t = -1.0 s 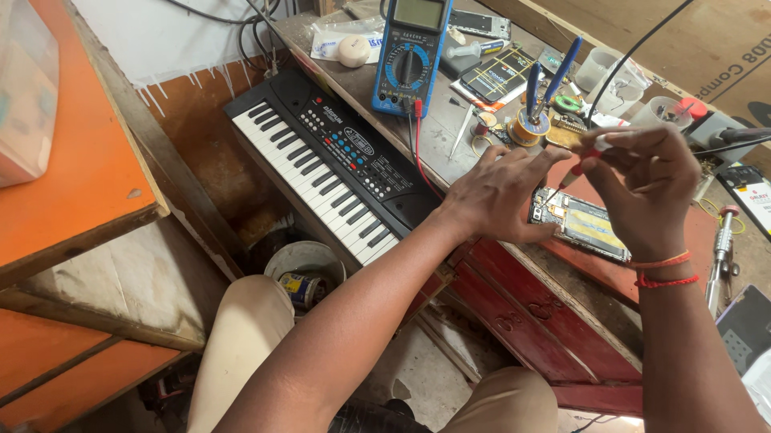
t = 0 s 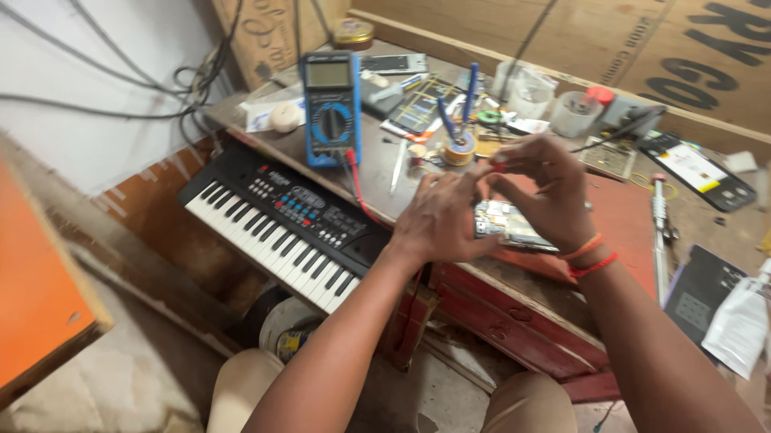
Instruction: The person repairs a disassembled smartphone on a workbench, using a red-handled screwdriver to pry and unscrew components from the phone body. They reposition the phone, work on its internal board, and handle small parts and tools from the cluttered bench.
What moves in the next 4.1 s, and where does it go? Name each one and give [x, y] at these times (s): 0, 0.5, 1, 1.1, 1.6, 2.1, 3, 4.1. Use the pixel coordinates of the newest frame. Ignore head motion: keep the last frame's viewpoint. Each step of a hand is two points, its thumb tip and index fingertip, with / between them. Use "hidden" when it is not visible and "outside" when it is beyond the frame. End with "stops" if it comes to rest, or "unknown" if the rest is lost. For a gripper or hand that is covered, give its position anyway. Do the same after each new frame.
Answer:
right hand: [495, 180]/[509, 158] [490, 171]/[511, 160] [498, 170]/[508, 155] [498, 170]/[509, 154] [500, 176]/[510, 166] [495, 175]/[510, 161] [504, 182]/[518, 169] [508, 168]/[528, 159]

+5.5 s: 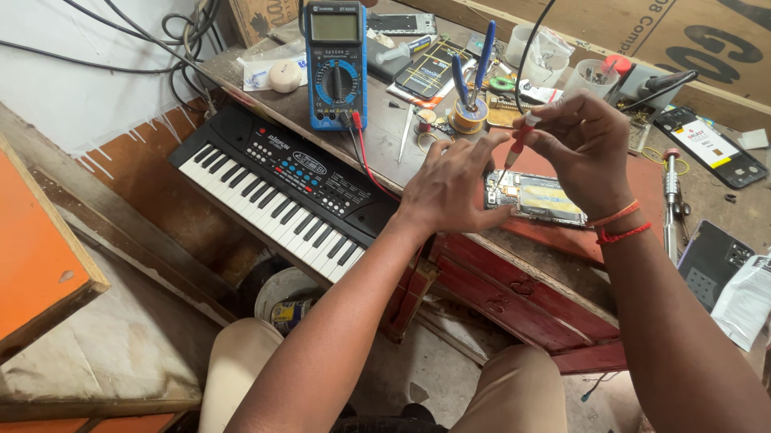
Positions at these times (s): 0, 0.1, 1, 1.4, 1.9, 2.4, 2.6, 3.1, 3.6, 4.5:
red-handled precision screwdriver: [514, 149] [514, 148] [520, 147] [537, 134] [541, 131] [542, 130] [544, 130] [561, 121] [537, 151] [523, 159]
left hand: [506, 211]/[505, 130] [507, 210]/[506, 130] [491, 185]/[493, 181] [492, 186]/[492, 181] [493, 188]/[491, 181] [496, 185]/[490, 177] [492, 185]/[486, 178] [502, 181]/[499, 184] [491, 165]/[494, 166] [495, 169]/[493, 177]
right hand: [526, 135]/[538, 118] [527, 141]/[542, 122] [530, 134]/[543, 116] [552, 118]/[573, 100] [555, 116]/[574, 100] [558, 117]/[576, 99] [561, 115]/[582, 96] [578, 111]/[603, 89] [511, 165]/[512, 161] [502, 172]/[509, 167]

